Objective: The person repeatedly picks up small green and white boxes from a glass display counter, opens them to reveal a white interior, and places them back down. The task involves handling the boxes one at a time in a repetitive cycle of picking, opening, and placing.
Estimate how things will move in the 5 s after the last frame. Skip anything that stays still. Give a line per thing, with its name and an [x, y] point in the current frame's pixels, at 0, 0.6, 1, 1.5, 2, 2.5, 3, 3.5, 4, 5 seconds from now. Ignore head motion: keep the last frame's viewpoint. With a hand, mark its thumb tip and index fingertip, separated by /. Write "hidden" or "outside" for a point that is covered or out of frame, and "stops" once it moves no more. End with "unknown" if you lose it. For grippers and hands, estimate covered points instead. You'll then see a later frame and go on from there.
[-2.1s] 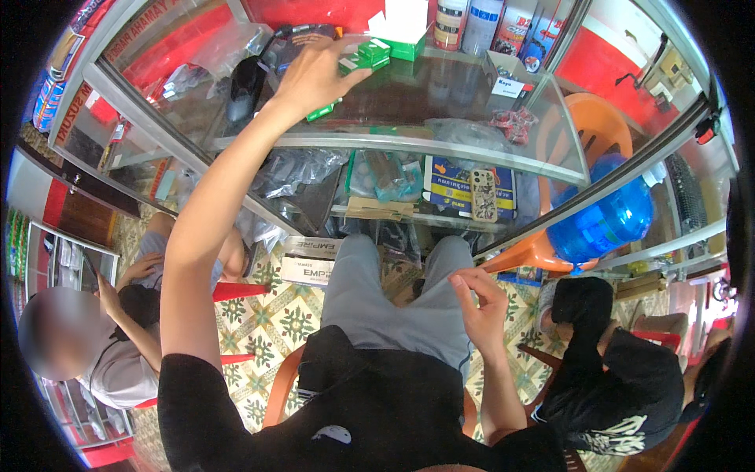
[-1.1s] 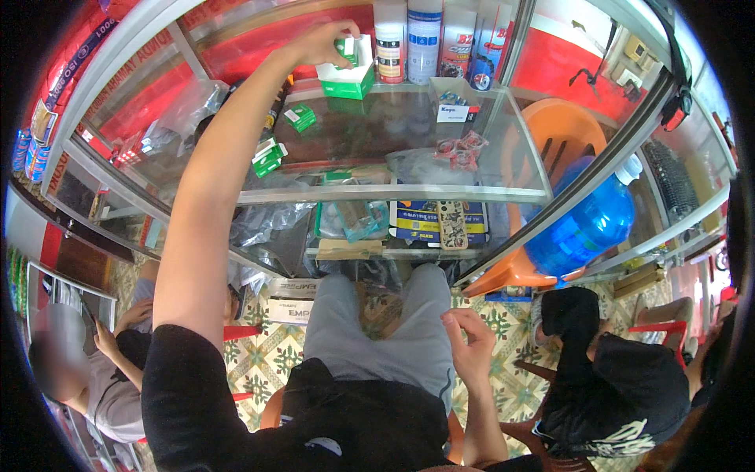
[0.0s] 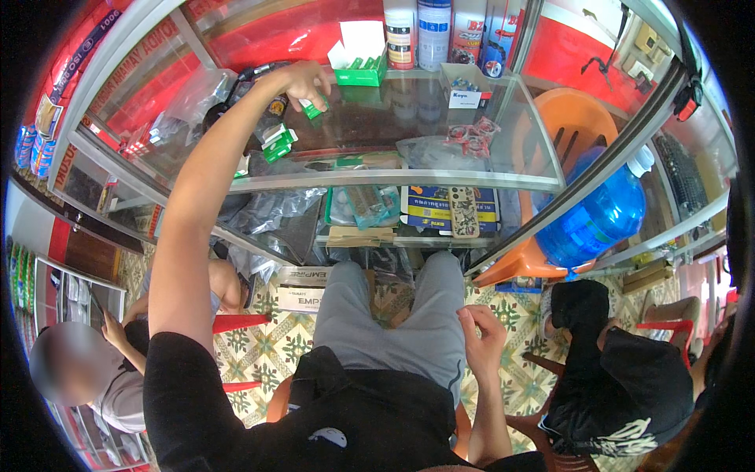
small green and white box: [313, 106] [366, 53] [368, 60] hidden hidden hidden hidden hidden hidden hidden
small green and white box: [274, 136] [274, 136] [274, 136] [288, 133] [322, 186] [361, 272] [368, 268] [355, 264] [366, 279] [372, 289]
red part in clear plastic wrap: hidden hidden hidden hidden hidden hidden hidden hidden [470, 129] [374, 275]
left hand: [325, 107]/[327, 92] [354, 60]/[371, 37] [313, 96]/[312, 70] [294, 147]/[297, 125] [324, 206]/[325, 148] [359, 274]/[361, 238] [376, 293]/[357, 247] [353, 281]/[343, 248] [358, 294]/[356, 263] [369, 300]/[358, 275]
right hand: [463, 313]/[461, 313] [465, 312]/[464, 312] [466, 311]/[465, 313] [447, 298]/[448, 296] [442, 273]/[442, 260] [367, 296]/[367, 267] [387, 282]/[367, 264] [467, 184]/[473, 167] [476, 131]/[469, 114] [386, 284]/[376, 268]

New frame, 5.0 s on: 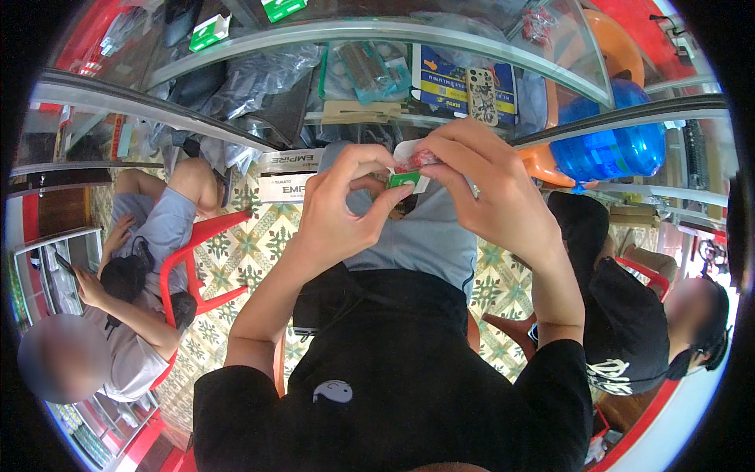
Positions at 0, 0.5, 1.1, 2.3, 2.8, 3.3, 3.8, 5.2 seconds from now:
small green and white box: [408, 175] [403, 173] [405, 183] [329, 192] [251, 232] [263, 226] [273, 220] [270, 224]
red part in clear plastic wrap: [422, 157] [400, 165] [407, 176] [332, 181] hidden hidden hidden hidden
phone in patterned case: [483, 96] [483, 96] [483, 96] [487, 90] [486, 90] [493, 103] [520, 122] [534, 119]
left hand: [403, 189]/[392, 156] [399, 193]/[382, 152] [393, 198]/[381, 160] [324, 207]/[313, 184] [250, 240]/[241, 227] [264, 232]/[256, 221] [272, 226]/[265, 214] [270, 230]/[262, 217]
right hand: [435, 170]/[428, 147] [425, 178]/[420, 158] [425, 194]/[424, 168] [470, 98]/[497, 101] [474, 103]/[495, 94] [487, 104]/[493, 109] [523, 131]/[516, 133] [539, 126]/[529, 126]

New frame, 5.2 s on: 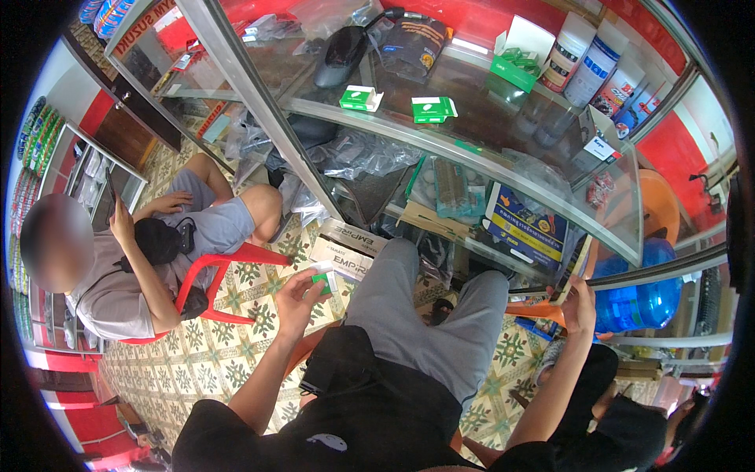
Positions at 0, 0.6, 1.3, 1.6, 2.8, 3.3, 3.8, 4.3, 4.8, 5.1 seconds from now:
small green and white box: [322, 281] [322, 280] [323, 281] [323, 281] [318, 284] [320, 284] [363, 280] [453, 289] stops
phone in patterned case: [573, 269] [571, 269] [570, 268] [570, 269] [541, 239] stops
left hand: [321, 286]/[318, 272] [320, 286]/[317, 273] [320, 286]/[318, 272] [320, 286]/[318, 272] [316, 289]/[312, 275] [319, 291]/[315, 276] [357, 288]/[356, 269] [439, 298]/[445, 270] [438, 299]/[445, 267] [443, 298]/[450, 264]
right hand: [575, 276]/[567, 274] [571, 273]/[564, 272] [571, 273]/[563, 270] [572, 274]/[564, 271] [529, 245]/[547, 250] [527, 243]/[552, 247] [493, 267]/[493, 260] [469, 294]/[483, 274] [465, 297]/[475, 279] [462, 299]/[473, 279]

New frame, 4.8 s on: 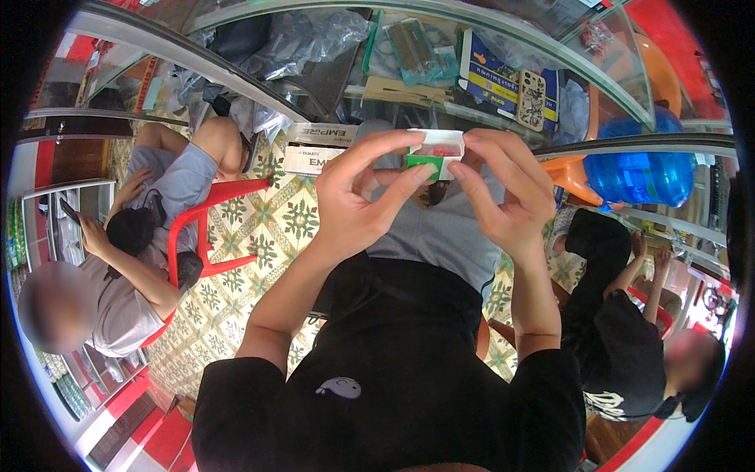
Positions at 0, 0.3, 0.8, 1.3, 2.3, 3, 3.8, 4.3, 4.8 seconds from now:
small green and white box: [432, 159] [432, 155] [439, 158] [447, 162] [446, 193] [454, 216] outside outside hidden
red part in clear plastic wrap: [440, 150] [439, 148] [438, 149] [455, 159] hidden hidden hidden hidden hidden
left hand: [420, 175]/[419, 132] [427, 172]/[424, 126] [434, 172]/[437, 127] [438, 179]/[443, 144] [441, 206]/[446, 179] [447, 235]/[460, 188] unknown
right hand: [454, 166]/[462, 139] [452, 169]/[460, 140] [447, 177]/[451, 151] [476, 154]/[464, 139] [463, 191]/[459, 173] [469, 199]/[459, 187] [510, 200]/[494, 197] [532, 199]/[521, 198] [601, 66]/[603, 70]

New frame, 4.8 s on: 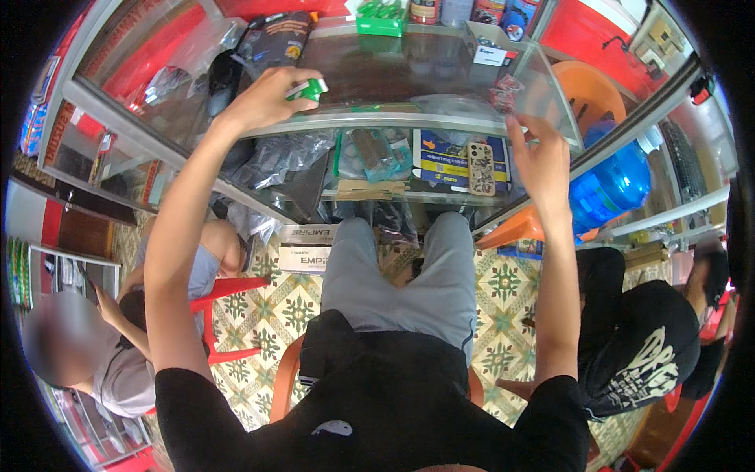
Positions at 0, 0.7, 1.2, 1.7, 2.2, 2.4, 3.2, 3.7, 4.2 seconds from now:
small green and white box: [308, 90] [359, 168] [389, 208] [391, 222] [393, 228] [389, 230] stops
red part in clear plastic wrap: hidden [496, 97] [422, 188] [423, 194] [418, 201] [416, 205] [404, 215] [397, 219] [395, 223]
left hand: [314, 105]/[321, 78] [336, 159]/[353, 119] [390, 224]/[378, 158] [390, 232]/[397, 199] [394, 237]/[390, 213] [395, 239]/[389, 214] [389, 235]/[387, 209] [389, 236]/[387, 217] [387, 239]/[380, 210]
right hand: [511, 120]/[518, 122] [479, 103]/[489, 101] [410, 209]/[405, 180] [417, 213]/[418, 192] [411, 214]/[412, 196] [417, 220]/[408, 200] [415, 227]/[411, 204] [411, 234]/[406, 215] [414, 223]/[403, 206]

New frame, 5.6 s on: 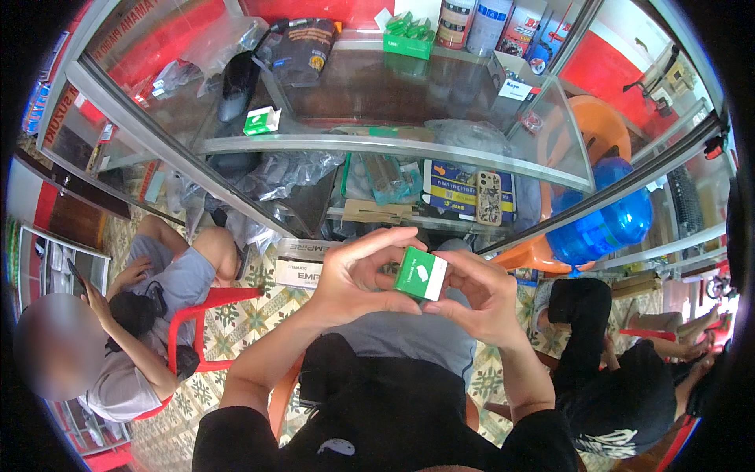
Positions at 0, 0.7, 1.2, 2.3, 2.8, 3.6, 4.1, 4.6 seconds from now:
small green and white box: [420, 274] [402, 41] [418, 25] hidden hidden hidden hidden hidden
small green and white box: [261, 122] [261, 122] hidden [280, 114] [379, 192] [419, 252] [420, 264] [425, 271]
red part in clear plastic wrap: [532, 120] [532, 120] [532, 120] [533, 120] [491, 169] [446, 228] [435, 238] [430, 241]
left hand: [411, 309]/[417, 234] [408, 61]/[411, 27] [405, 38]/[428, 11] [281, 133]/[281, 102] [387, 220]/[376, 163] [423, 263]/[413, 232] [424, 275]/[415, 245] [425, 283]/[415, 249]
right hand: [425, 310]/[429, 253] [467, 284]/[468, 257] [477, 286]/[475, 277] [531, 122]/[535, 121] [493, 181]/[483, 168] [444, 247]/[445, 222] [440, 251]/[436, 227] [438, 251]/[435, 236]

